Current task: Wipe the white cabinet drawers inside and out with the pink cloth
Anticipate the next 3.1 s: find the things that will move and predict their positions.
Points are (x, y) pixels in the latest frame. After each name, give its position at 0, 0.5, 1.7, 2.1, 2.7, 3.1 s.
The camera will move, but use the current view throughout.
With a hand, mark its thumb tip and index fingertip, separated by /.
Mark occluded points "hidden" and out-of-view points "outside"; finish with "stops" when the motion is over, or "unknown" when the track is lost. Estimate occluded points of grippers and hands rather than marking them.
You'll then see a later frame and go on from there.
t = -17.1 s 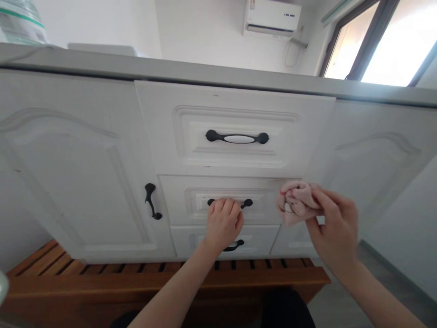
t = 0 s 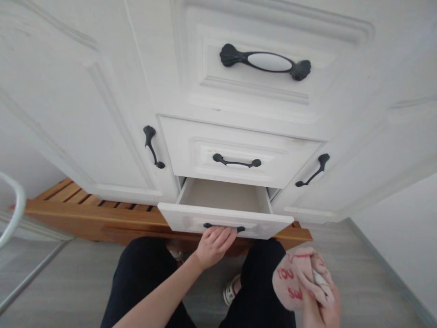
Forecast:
pink cloth with red lettering: (300, 278) (285, 278) (179, 178) (204, 187) (260, 207) (182, 182)
white drawer with black handle: (225, 221) (227, 194) (213, 199) stops
left hand: (229, 239)/(236, 233) (228, 211)/(236, 203) (209, 284)/(208, 279) (206, 265)/(204, 263) (201, 274)/(199, 272) (205, 273)/(203, 269)
right hand: (301, 279)/(308, 269) (288, 280)/(299, 260) (172, 192)/(156, 188) (196, 201)/(191, 199) (268, 214)/(256, 207) (193, 189)/(181, 179)

